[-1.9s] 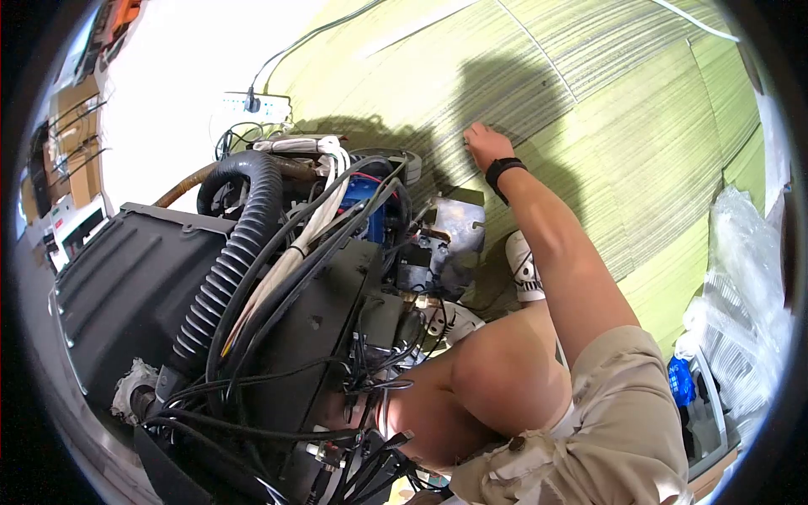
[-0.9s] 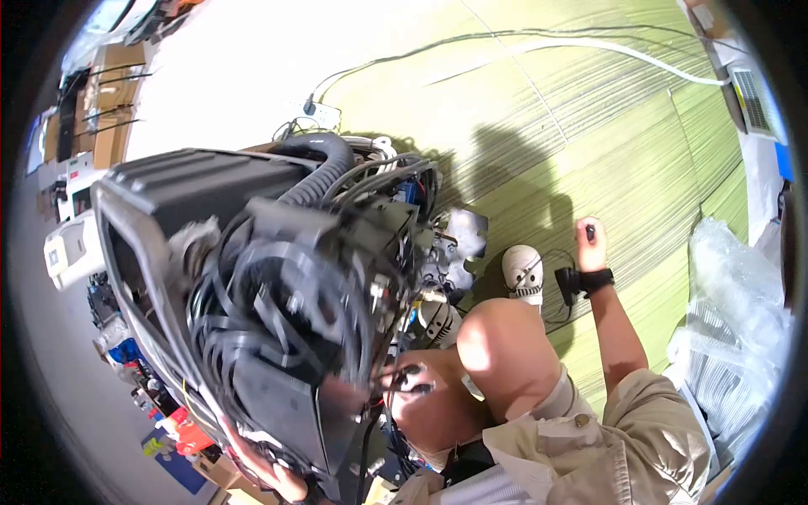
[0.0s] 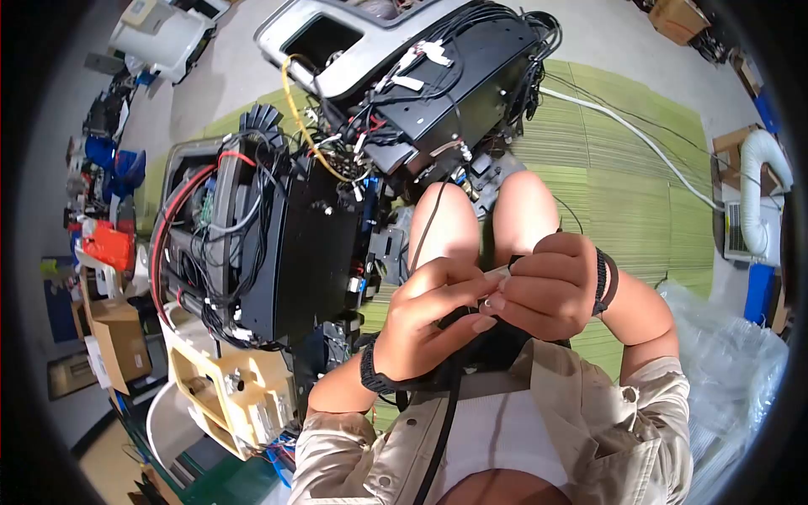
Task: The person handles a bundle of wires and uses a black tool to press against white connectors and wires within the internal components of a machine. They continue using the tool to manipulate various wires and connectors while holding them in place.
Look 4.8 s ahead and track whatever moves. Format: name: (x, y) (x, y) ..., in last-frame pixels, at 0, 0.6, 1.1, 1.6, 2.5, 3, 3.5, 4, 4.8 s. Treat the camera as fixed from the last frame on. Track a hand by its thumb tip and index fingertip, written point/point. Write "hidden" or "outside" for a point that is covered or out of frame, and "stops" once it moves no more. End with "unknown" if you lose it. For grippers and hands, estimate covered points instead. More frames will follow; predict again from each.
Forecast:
black pen-shaped probe tool: hidden hidden hidden (515, 257) (525, 255) (527, 254) (529, 254) (535, 254) (559, 331)
thin black cable: (425, 227) (425, 227) (425, 227) (425, 227) (425, 227) (425, 227) (425, 227) (425, 227) (423, 253)
left hand: (484, 316)/(494, 279) (428, 336)/(431, 322) (322, 321)/(318, 318) (243, 331)/(249, 329) (254, 315)/(251, 308) (252, 316)/(248, 312) (252, 335)/(238, 326) (346, 335)/(341, 321) (420, 305)/(409, 273)
right hand: (499, 295)/(497, 296) (453, 320)/(446, 321) (436, 310)/(435, 308) (511, 266)/(512, 253) (518, 260)/(521, 250) (518, 261)/(522, 251) (516, 260)/(521, 251) (526, 253)/(530, 247) (545, 344)/(547, 323)

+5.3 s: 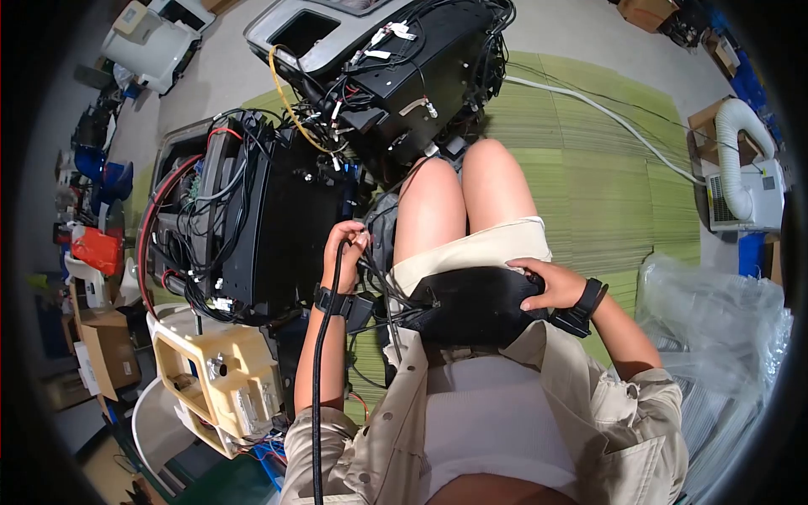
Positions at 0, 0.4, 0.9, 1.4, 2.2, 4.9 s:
black pen-shaped probe tool: (534, 279) (548, 279) (558, 284) (563, 261) (603, 274) hidden
thin black cable: (366, 227) (407, 201) (348, 234) (355, 274) (409, 174) (318, 242)
left hand: (366, 238)/(362, 224) (408, 189)/(413, 194) (347, 241)/(345, 230) (344, 285)/(350, 276) (412, 166)/(421, 163) (200, 421)/(178, 388)
right hand: (523, 309)/(511, 264) (535, 291)/(527, 269) (544, 288)/(537, 269) (551, 264)/(548, 250) (598, 276)/(597, 279) (722, 114)/(711, 111)

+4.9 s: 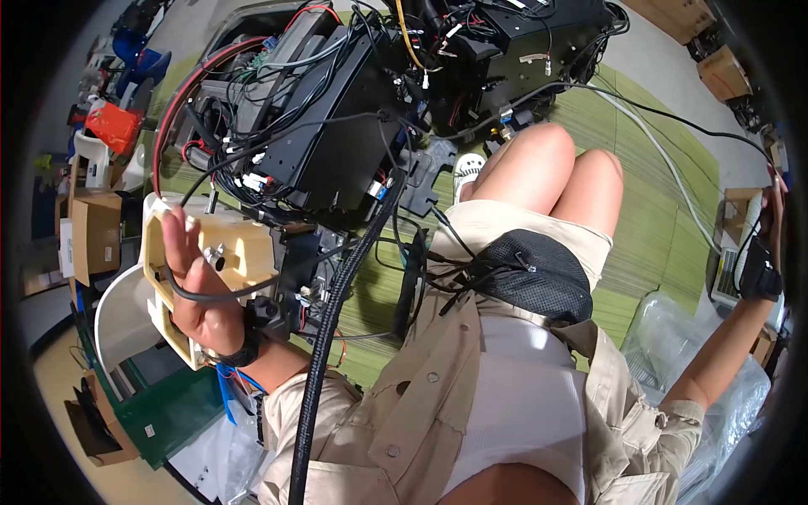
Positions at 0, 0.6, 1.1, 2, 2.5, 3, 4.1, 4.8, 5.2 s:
black pen-shaped probe tool: hidden hidden hidden hidden hidden hidden (571, 214) (564, 198) (653, 148)
thin black cable: (423, 130) (420, 139) (477, 93) (622, 112) (618, 163) hidden hidden hidden hidden
left hand: (199, 303)/(183, 247) (293, 347)/(147, 265) (208, 201)/(226, 194) (169, 297)/(159, 292) (153, 323)/(146, 313) (280, 231)/(271, 194) (502, 254)/(515, 213) (490, 239)/(501, 200) (496, 143)/(505, 110)
right hand: (772, 181)/(764, 176) (698, 186)/(690, 171) unknown

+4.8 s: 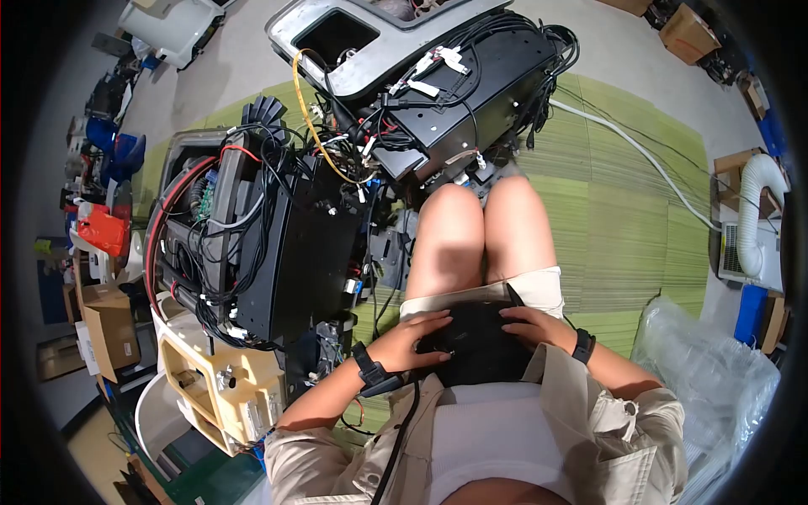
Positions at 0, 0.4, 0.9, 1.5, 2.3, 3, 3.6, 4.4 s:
black pen-shaped probe tool: (516, 300) (609, 244) (596, 212) (589, 217) (419, 126) (408, 139) (409, 139) (412, 130)
left hand: (442, 360)/(451, 318) (427, 284)/(433, 243) (386, 217)/(384, 191) (367, 248)/(364, 222) (362, 175)/(369, 145) (350, 173)/(359, 147) (348, 178)/(361, 141) (356, 166)/(358, 144)
right hand: (520, 338)/(502, 328) (610, 266)/(613, 234) (603, 204)/(629, 171) (587, 202)/(606, 173) (411, 142)/(406, 116) (398, 144)/(398, 128) (397, 142)/(403, 129) (405, 139)/(411, 117)

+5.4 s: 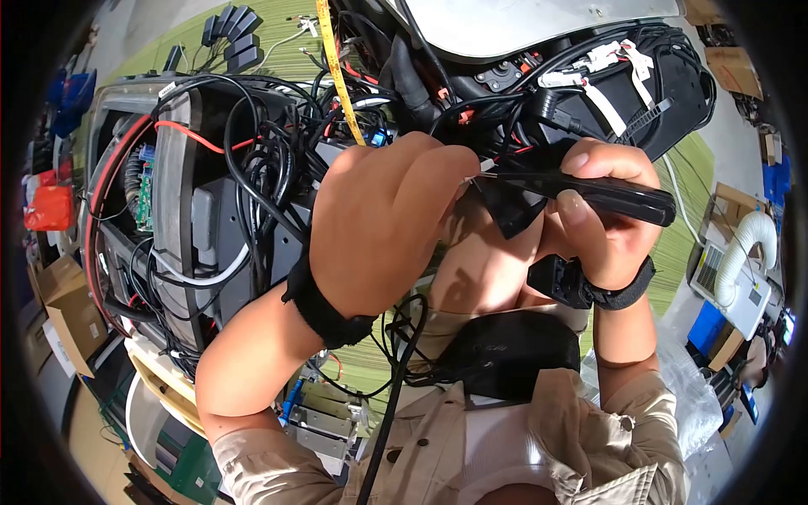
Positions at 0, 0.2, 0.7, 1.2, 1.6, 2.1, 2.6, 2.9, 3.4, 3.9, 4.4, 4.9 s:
black pen-shaped probe tool: (587, 192) (587, 190) (580, 210) (574, 210) (588, 206) (589, 205) (591, 207) (632, 211) (581, 283) (579, 274) (581, 273) (591, 277)
white connector with wires and tag: (484, 165) (477, 165) (474, 166) (470, 160) (470, 163) (471, 164) (470, 162) (470, 154) (468, 153) (471, 153) (471, 160) (473, 161)
left hand: (447, 188)/(457, 169) (446, 184)/(468, 153) (446, 173)/(460, 144) (450, 157)/(461, 155) (459, 153)/(468, 148) (460, 155)/(471, 145) (456, 157)/(465, 139) (451, 154)/(456, 134) (450, 162)/(455, 134) (461, 169)/(461, 142) (461, 175)/(469, 144) (459, 185)/(470, 149)
right hand: (554, 201)/(574, 167) (554, 198)/(577, 166) (543, 216)/(565, 192) (533, 216)/(556, 189) (550, 214)/(567, 180) (550, 217)/(564, 179) (553, 218)/(567, 185) (609, 214)/(633, 193) (565, 297)/(580, 284) (564, 283)/(578, 271) (567, 269)/(579, 244) (570, 269)/(580, 234)

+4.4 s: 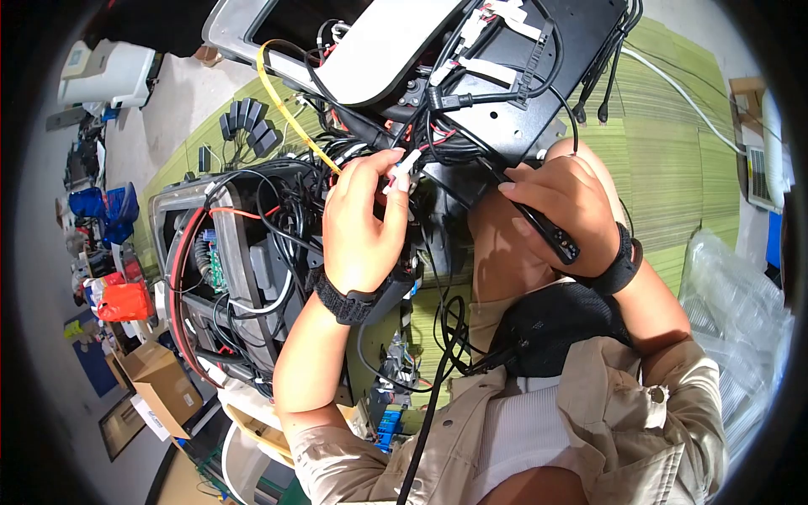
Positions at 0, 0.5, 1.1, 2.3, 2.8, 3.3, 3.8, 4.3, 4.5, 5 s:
black pen-shaped probe tool: (533, 215) (544, 215) (508, 213) (519, 238) (516, 234) (517, 229) (528, 224) (529, 222) (526, 217) (533, 222)
white connector with wires and tag: (405, 165) (405, 166) (410, 182) (429, 164) (424, 158) stops
left hand: (399, 179)/(396, 155) (400, 186)/(396, 159) (415, 200)/(403, 162) (422, 212)/(433, 170) (416, 211)/(429, 170) (425, 204)/(426, 154) (415, 197)/(425, 148) (406, 202)/(420, 151) stops
right hand: (525, 218)/(509, 190) (524, 215)/(507, 182) (495, 214)/(490, 191) (490, 240)/(489, 200) (490, 239)/(488, 197) (491, 241)/(487, 190) (506, 222)/(500, 191) stops

